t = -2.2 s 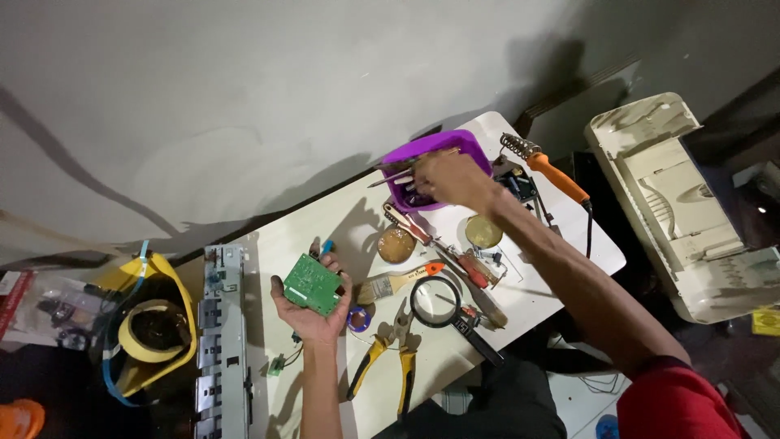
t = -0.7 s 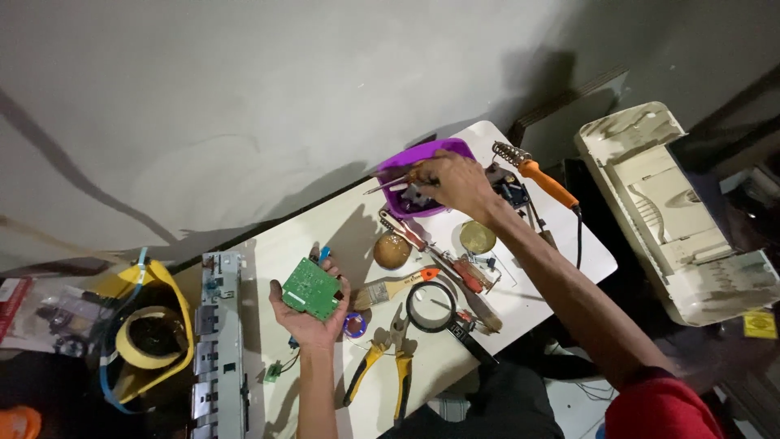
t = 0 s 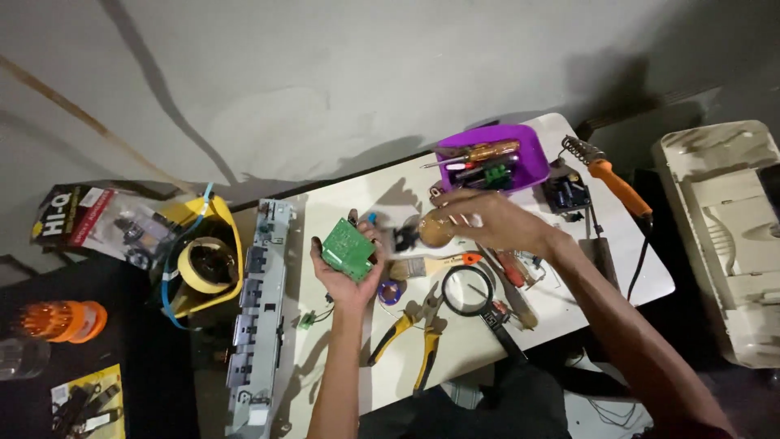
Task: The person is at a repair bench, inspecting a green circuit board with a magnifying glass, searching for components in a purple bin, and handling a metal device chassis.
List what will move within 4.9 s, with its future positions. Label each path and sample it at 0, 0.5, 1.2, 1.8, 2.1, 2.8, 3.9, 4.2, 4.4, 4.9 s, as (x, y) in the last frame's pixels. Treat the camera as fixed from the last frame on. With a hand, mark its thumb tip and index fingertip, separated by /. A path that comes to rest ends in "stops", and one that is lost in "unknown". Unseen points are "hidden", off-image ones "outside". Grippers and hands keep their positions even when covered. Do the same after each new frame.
amber-handled screwdrivers: (485, 152) (485, 152) (485, 152) (480, 156) (482, 161) (495, 229) (524, 264) stops
hex key set in green holder: (492, 176) (492, 176) (492, 176) (492, 176) (492, 176) (492, 176) (491, 178) (494, 175) (499, 155) (495, 149)
left hand: (315, 236)/(353, 215) (319, 234)/(361, 212) (320, 231)/(364, 213) (321, 230)/(368, 220) (323, 232)/(367, 218) (323, 233)/(365, 218) (324, 231)/(369, 221) (325, 233)/(368, 214) stops
right hand: (447, 229)/(433, 215) (498, 184)/(521, 179) (506, 187)/(514, 183) (492, 184)/(486, 141) (489, 188)/(487, 154) (483, 247)/(492, 240) (487, 192)/(484, 168) (490, 193)/(487, 174) (494, 178)/(492, 156) (488, 161)/(487, 137)

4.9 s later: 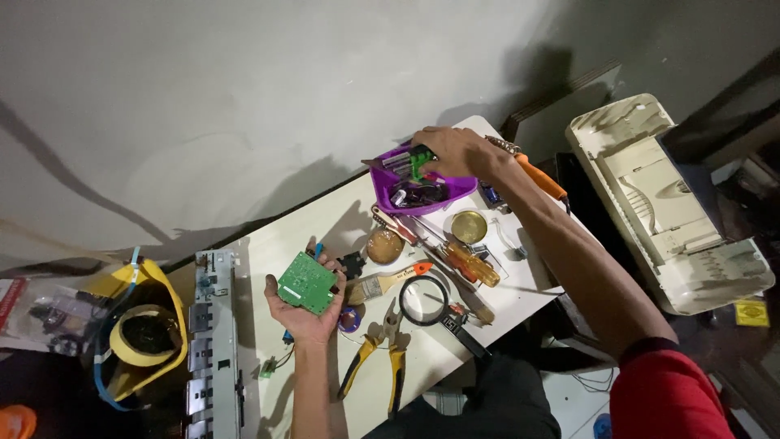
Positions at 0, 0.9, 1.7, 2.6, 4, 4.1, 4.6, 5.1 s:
hex key set in green holder: (417, 160) (419, 169) (435, 181) (435, 181) (430, 163) (428, 160) (433, 163) (432, 170)
purple plastic bin: (422, 178) (422, 178) (430, 189) (432, 192) (426, 178) (425, 181) (423, 188) (422, 197)
dark long-nose pliers: (384, 165) (384, 165) (384, 165) (384, 165) (400, 163) (399, 166) (401, 167) (400, 176)
right hand: (416, 171)/(411, 149) (432, 194)/(428, 183) (450, 223)/(428, 213) (443, 222)/(428, 213) (417, 186)/(439, 156) (419, 189)/(440, 151) (424, 192)/(446, 156) (423, 198)/(445, 164)

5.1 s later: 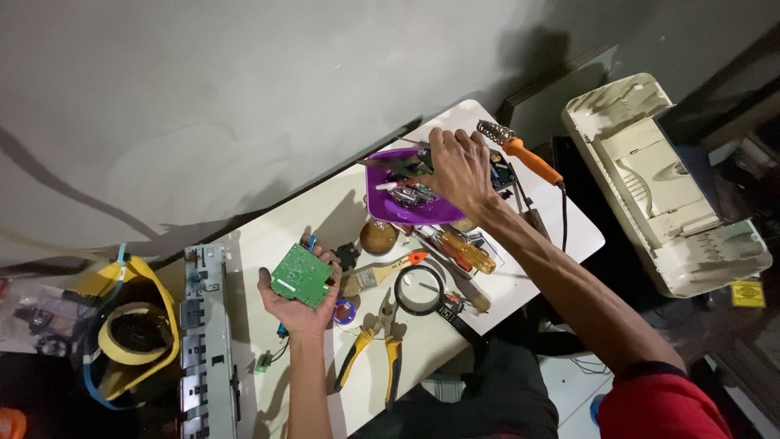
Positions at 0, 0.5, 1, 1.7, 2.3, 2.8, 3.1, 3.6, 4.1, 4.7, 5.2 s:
green circuit board: (301, 274) (302, 275) (303, 275) (302, 276) (302, 275) (302, 272) (299, 276) (297, 274) (256, 304) (205, 383) outside
purple plastic bin: (416, 185) (417, 186) (416, 188) (417, 187) (417, 185) (416, 173) stops
left hand: (260, 265)/(307, 243) (260, 265)/(308, 243) (261, 265)/(308, 244) (263, 266)/(307, 239) (262, 265)/(308, 241) (262, 264)/(307, 241) (261, 266)/(303, 240) (258, 272)/(297, 237) (222, 310)/(239, 280) outside outside
right hand: (417, 187)/(438, 151) (417, 186)/(437, 150) (421, 184)/(437, 146) (424, 186)/(438, 142) (425, 186)/(439, 146) (420, 180)/(438, 141) (416, 175)/(437, 142) (427, 195)/(430, 176) (470, 264)/(477, 253) (467, 275)/(473, 256) (396, 321)/(395, 306)

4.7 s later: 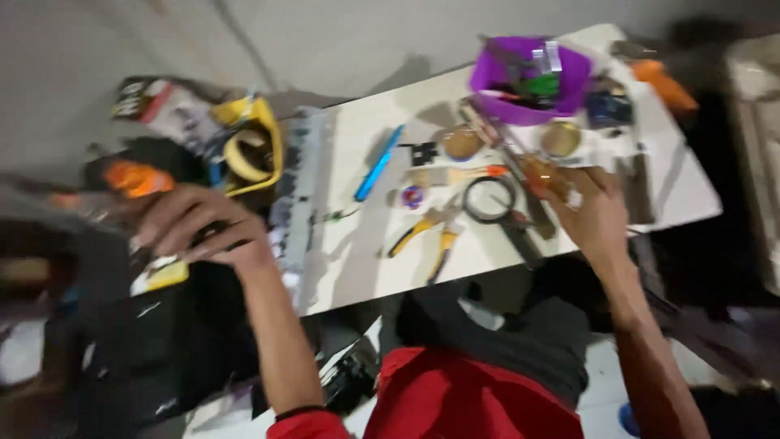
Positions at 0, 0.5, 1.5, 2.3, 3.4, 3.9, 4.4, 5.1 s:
green circuit board: (299, 187) (235, 226) (266, 233) (361, 143) (375, 139) stops
amber-handled screwdrivers: (555, 183) (555, 183) (555, 183) (555, 183) (555, 183) (555, 183) (555, 183) (545, 163)
blue desoldering pump: (379, 163) (379, 163) (358, 170) (342, 205) stops
round tin of brown flux: (461, 143) (461, 143) (461, 143) (461, 143) (461, 143) (455, 137) (427, 141) (427, 141)
wooden-handled file: (537, 216) (537, 216) (537, 216) hidden hidden hidden hidden (528, 171)
left hand: (150, 226)/(136, 231) (189, 216)/(196, 186) (219, 230)/(246, 194) (327, 134)/(362, 109) (343, 122)/(380, 106) stops
right hand: (544, 192)/(557, 174) (459, 214)/(463, 199) (357, 186)/(347, 190) (466, 196)/(472, 181) (506, 167)/(514, 153) (457, 149)/(445, 121) (465, 160)/(477, 138) (533, 184)/(543, 171)

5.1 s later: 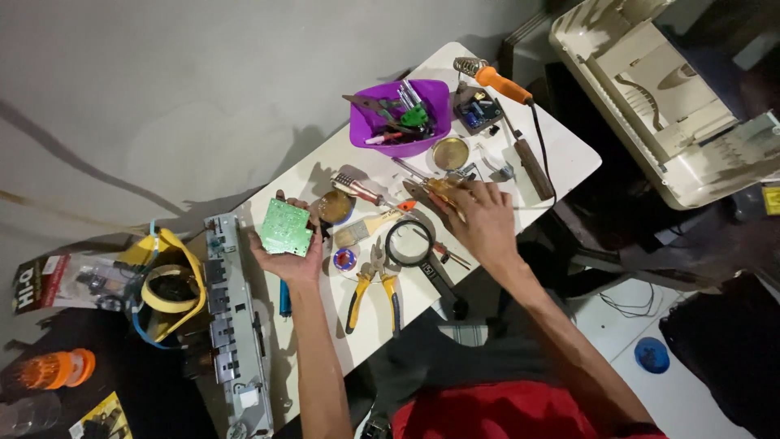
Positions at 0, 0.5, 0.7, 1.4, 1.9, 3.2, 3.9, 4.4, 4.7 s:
amber-handled screwdrivers: (444, 187) (434, 202) (437, 201) (449, 205) stops
gold tin lid: (450, 152) (450, 152) (450, 152) (451, 156) (473, 135) (460, 159) stops
wooden-handled file: (429, 202) (446, 243) stops
right hand: (440, 211)/(443, 196) (447, 224)/(450, 207) (450, 219)/(455, 208) (467, 156)/(475, 155) (495, 135)/(498, 139) (486, 212)/(487, 200) (549, 178)/(540, 160) (497, 196)/(497, 186) (453, 223)/(459, 203)

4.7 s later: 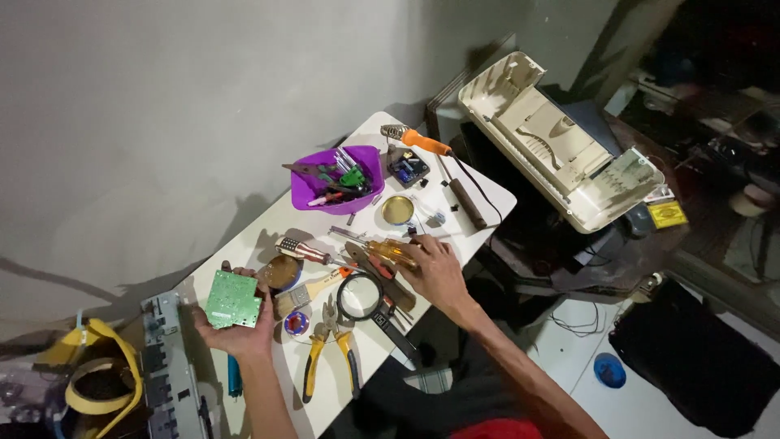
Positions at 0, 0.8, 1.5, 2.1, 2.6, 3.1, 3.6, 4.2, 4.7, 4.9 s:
amber-handled screwdrivers: (390, 251) (410, 235) (415, 232) (418, 235) (398, 247) (406, 249) stops
wooden-handled file: (394, 290) (394, 290) (394, 290) (394, 290) (394, 290) (388, 280) (383, 269) (383, 269) (365, 262) (360, 260)
right hand: (397, 268)/(399, 248) (418, 244)/(425, 230) (429, 242)/(435, 224) (429, 244)/(433, 229) (429, 244)/(418, 243) (399, 295)/(404, 282) (391, 298)/(389, 287) (366, 306)/(372, 291) (349, 272)/(354, 266) (354, 264)/(360, 260)

